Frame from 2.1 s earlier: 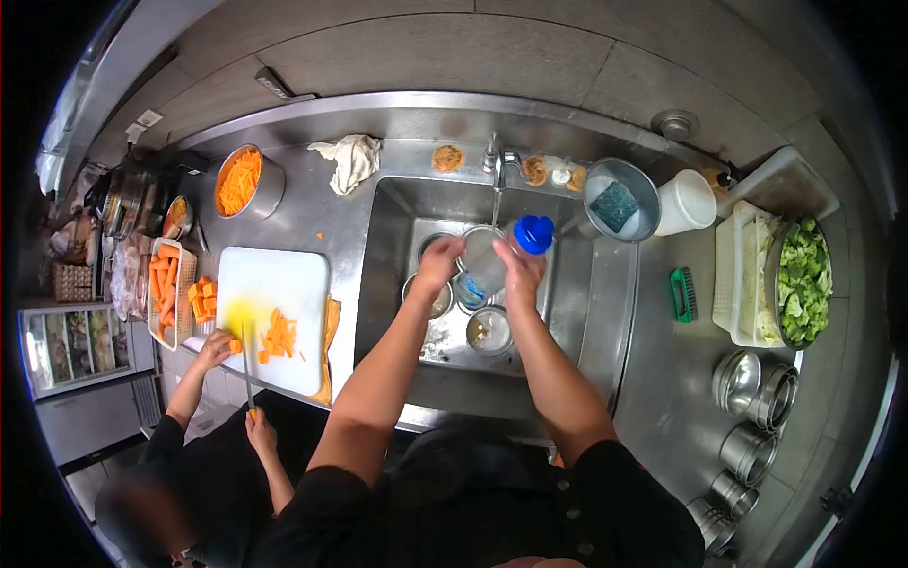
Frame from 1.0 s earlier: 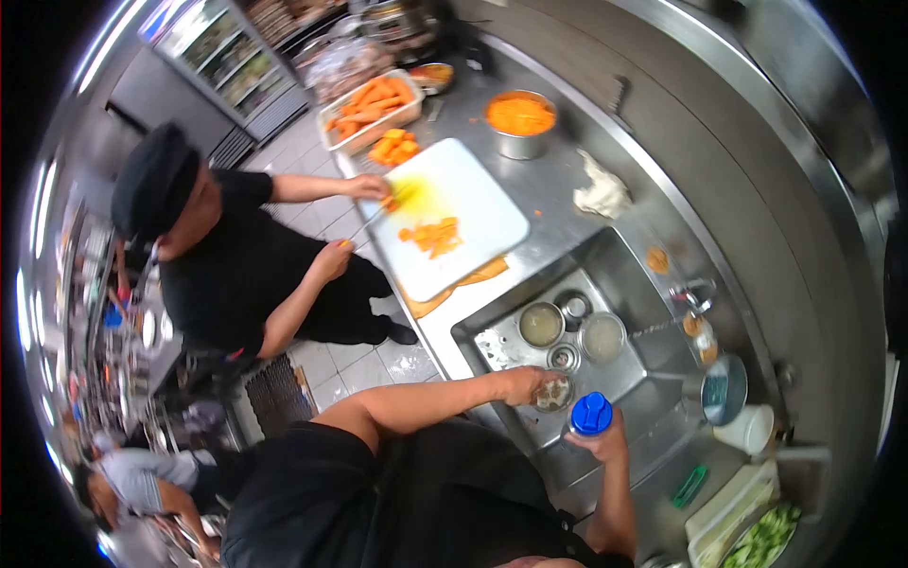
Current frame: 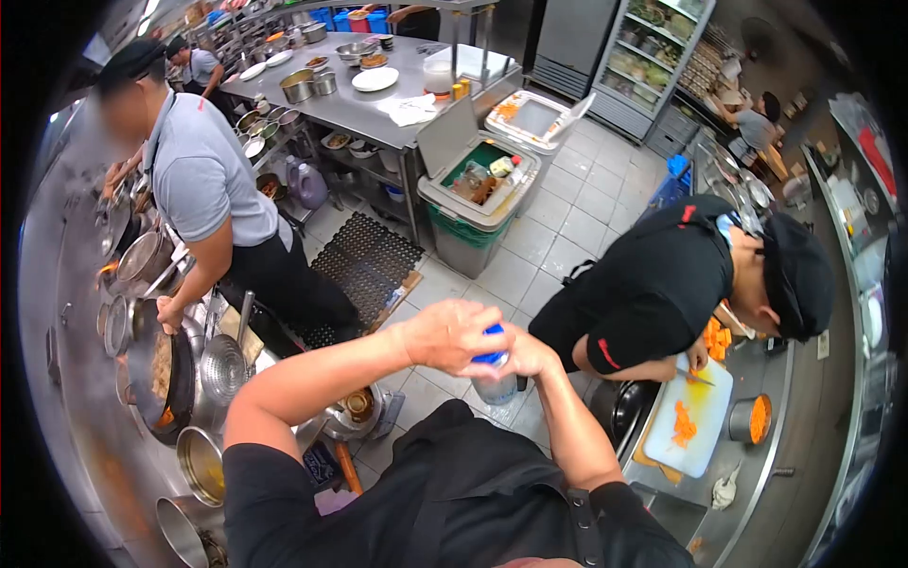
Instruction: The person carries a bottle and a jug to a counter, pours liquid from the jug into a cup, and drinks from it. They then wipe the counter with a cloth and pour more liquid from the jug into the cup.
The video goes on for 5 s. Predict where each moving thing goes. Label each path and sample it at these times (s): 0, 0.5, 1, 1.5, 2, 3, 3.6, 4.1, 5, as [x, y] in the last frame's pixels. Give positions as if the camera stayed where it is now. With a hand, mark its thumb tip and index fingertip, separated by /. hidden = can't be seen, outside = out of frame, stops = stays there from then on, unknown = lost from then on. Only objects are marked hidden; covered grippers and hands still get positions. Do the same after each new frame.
clear plastic bottle: [495, 383] [498, 257] [497, 177] [588, 187] [591, 173] [606, 107] [656, 111] [670, 117] [638, 86]
blue bottle lid: [490, 345] [459, 166] [491, 146] [602, 172] [598, 165] [605, 85] [661, 94] [675, 101] [639, 81]
large white plastic jug: hidden hidden hidden [874, 263] [874, 263] [874, 263] [874, 262] [876, 277] [731, 125]
white jug cap: hidden hidden hidden hidden hidden [832, 120] [885, 212] hidden [733, 77]
left hand: [492, 369]/[506, 337] [474, 153]/[457, 138] [474, 130]/[471, 96] [476, 143]/[475, 133] [580, 113]/[578, 108] [622, 92]/[621, 86] [674, 105]/[673, 102] [689, 112]/[688, 108] [648, 68]/[644, 65]
right hand: [482, 377]/[467, 337] [445, 171]/[457, 163] [488, 142]/[495, 125] [583, 146]/[600, 148] [595, 139]/[605, 142] [768, 138]/[776, 140] [879, 232]/[889, 246] unknown

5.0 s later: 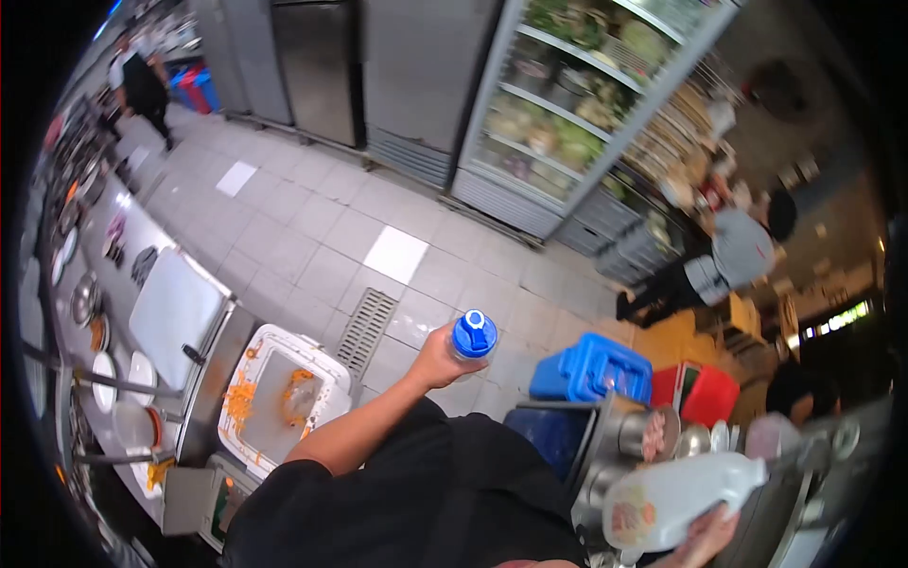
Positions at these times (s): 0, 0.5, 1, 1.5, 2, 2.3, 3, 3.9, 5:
clear plastic bottle: [467, 355] [348, 265] [257, 241] [183, 189] [156, 186] [131, 213] [113, 290] [119, 299] [119, 299]
blue bottle lid: [474, 332] [332, 234] [223, 219] [161, 171] [133, 174] [110, 204] [95, 285] stops
large white plastic jug: [674, 501] [531, 255] [358, 141] [257, 128] [159, 153] [122, 205] [109, 237] stops
white jug cap: [759, 470] [509, 182] [324, 101] [228, 96] [137, 136] [101, 189] [90, 222] stops
bowl of reddish meat chunks: [75, 302] [75, 302] [75, 302] [75, 302] [75, 302] [75, 302] [75, 302] hidden [79, 243]
left hand: [485, 359]/[478, 329] [356, 245]/[337, 238] [246, 212]/[233, 221] [177, 165]/[167, 175] [145, 165]/[137, 177] [120, 195]/[114, 207] [97, 279]/[99, 287] [105, 331]/[109, 335] [91, 318]/[97, 327]
right hand: [729, 499]/[723, 500] [527, 226]/[534, 209] [347, 122]/[349, 105] [247, 110]/[248, 103] [152, 140]/[146, 136] [114, 193]/[108, 190] [79, 257]/[81, 260] [73, 293]/[76, 298] [79, 233]/[80, 238]

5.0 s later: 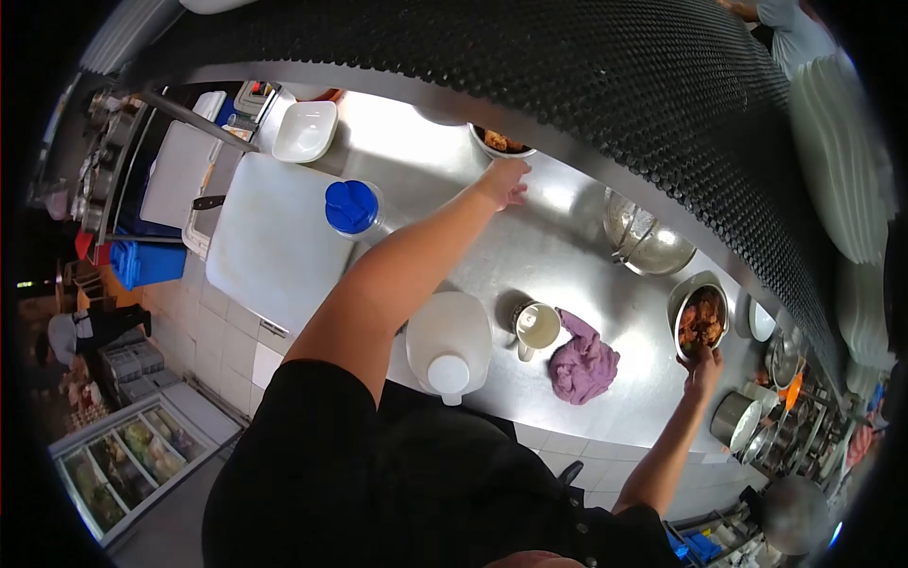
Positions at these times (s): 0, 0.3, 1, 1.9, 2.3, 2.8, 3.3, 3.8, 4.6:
clear plastic bottle: [377, 222] [377, 222] [377, 222] [279, 361] [290, 373] [303, 381] [296, 420] [342, 232] [370, 238]
blue bottle lid: [350, 206] [350, 206] [350, 206] [276, 326] [270, 363] [296, 363] [310, 419] [785, 145] [769, 131]
bowl of golden fried pieces: [502, 142] [515, 120] stops
bowl of reddish meat chunks: [699, 319] [647, 279] [543, 183] [551, 196] stops
left hand: [532, 165]/[526, 161] [532, 162]/[523, 154] [343, 253]/[320, 221] [316, 386]/[311, 336] [301, 392]/[299, 336] [328, 402]/[324, 338] [338, 429]/[337, 385] [374, 257]/[369, 203] [297, 301]/[277, 276]
right hand: [704, 340]/[703, 331] [653, 302]/[648, 283] [566, 208]/[560, 222] [234, 391]/[272, 357] [260, 459]/[245, 431] [318, 476]/[295, 459] [325, 471]/[312, 434] [802, 187]/[868, 213] [858, 433]/[860, 428]

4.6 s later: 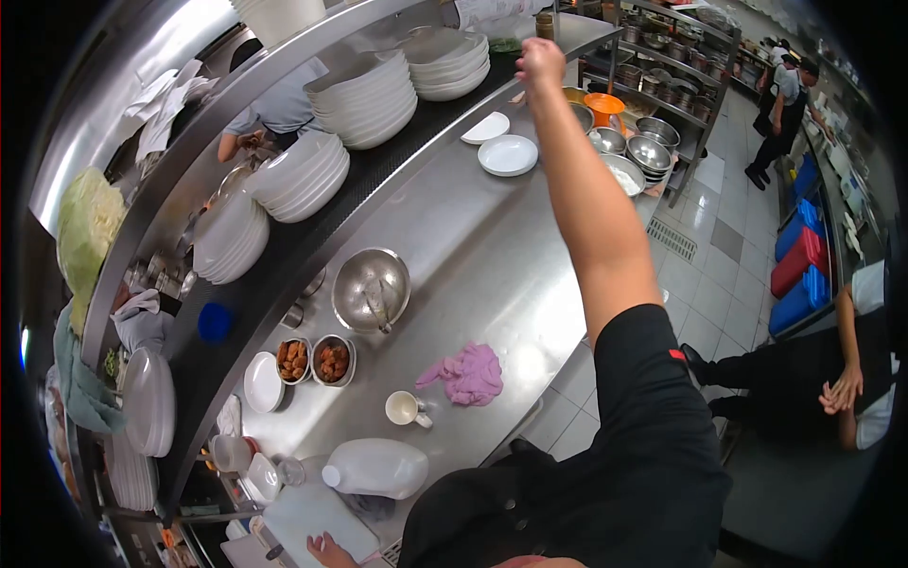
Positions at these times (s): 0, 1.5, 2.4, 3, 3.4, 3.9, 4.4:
bowl of golden fried pieces: [292, 359] [292, 359] hidden hidden hidden [327, 402] [323, 388]
left hand: [322, 530]/[307, 531] [233, 472]/[229, 468] [289, 406]/[296, 404] [289, 416]/[297, 414] [285, 423]/[294, 421] [303, 402]/[313, 401] [329, 491]/[324, 469]
right hand: [522, 39]/[524, 36] [462, 293]/[462, 296] [346, 375]/[353, 365] [336, 366]/[344, 355] [321, 348]/[323, 336] [324, 367]/[324, 353] [371, 493]/[371, 478]

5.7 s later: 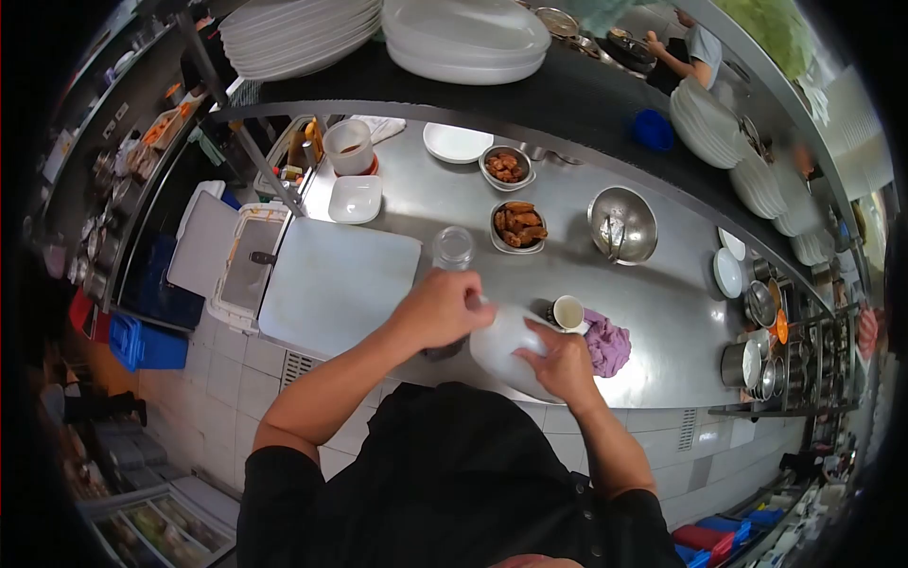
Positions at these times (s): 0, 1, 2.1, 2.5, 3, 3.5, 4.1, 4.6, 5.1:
large white plastic jug: [514, 348] [540, 280] [552, 270] [553, 268] [552, 261] [558, 259] [552, 259] [507, 301] [508, 356]
white jug cap: [474, 301] [341, 348] [347, 347] [346, 345] [343, 346] [346, 346] [343, 347] [371, 323] hidden
left hand: [484, 315]/[477, 301] [342, 340]/[338, 344] [345, 340]/[339, 342] [344, 340]/[340, 342] [343, 339]/[339, 342] [346, 340]/[342, 343] [344, 340]/[340, 342] [376, 325]/[373, 312] [531, 345]/[534, 319]
right hand: [516, 349]/[527, 318] [499, 258]/[512, 239] [507, 248]/[520, 232] [508, 247]/[521, 231] [507, 243]/[520, 229] [511, 248]/[525, 233] [506, 245]/[517, 228] [501, 286]/[520, 267] [512, 363]/[532, 337]

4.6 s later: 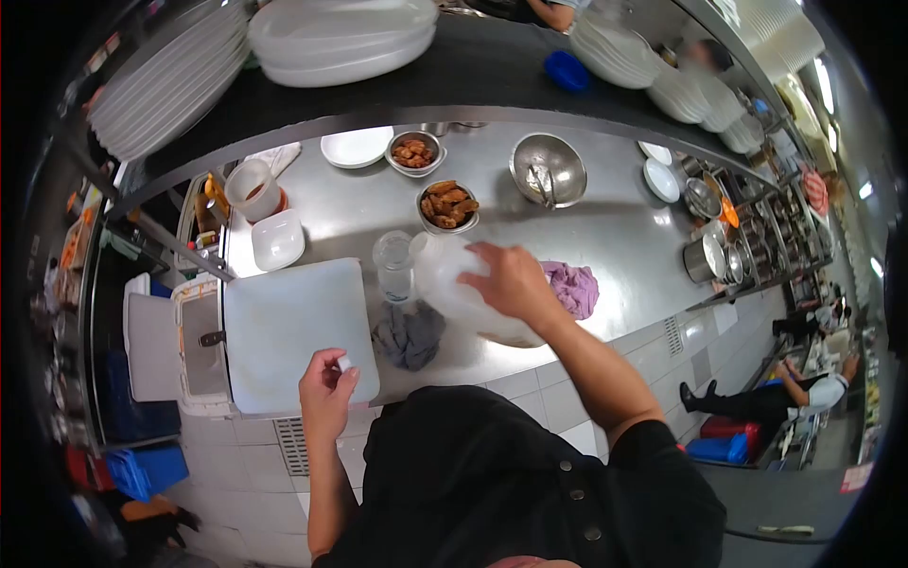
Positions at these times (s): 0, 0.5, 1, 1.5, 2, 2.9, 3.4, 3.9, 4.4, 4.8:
clear plastic bottle: [396, 267] [396, 267] [396, 267] [396, 267] [396, 267] [402, 267] [406, 256] [426, 242] [426, 242] [406, 264]
blue bottle lid: [566, 71] [566, 71] [566, 71] [566, 71] [566, 71] [566, 71] [566, 71] [573, 82] [411, 269] [398, 246]
large white plastic jug: [471, 288] [494, 339] [512, 341] [511, 334] [507, 330] [479, 258] stops
white jug cap: [345, 364] hidden hidden hidden hidden [488, 223] [498, 218] stops
left hand: [353, 366]/[343, 353] [515, 324]/[506, 297] [529, 323]/[522, 300] [515, 327]/[508, 308] [517, 326]/[518, 300] [410, 291]/[371, 267] [424, 258]/[393, 242] [404, 311]/[370, 280] [427, 281]/[415, 231] [416, 252]/[393, 221]
right hand: [462, 277]/[472, 251] [498, 345]/[508, 313] [509, 336]/[516, 308] [509, 333]/[514, 305] [509, 330]/[512, 303] [513, 292]/[529, 270] [598, 204]/[611, 185] [572, 89]/[585, 85] [438, 269]/[434, 255] [392, 271]/[405, 242]

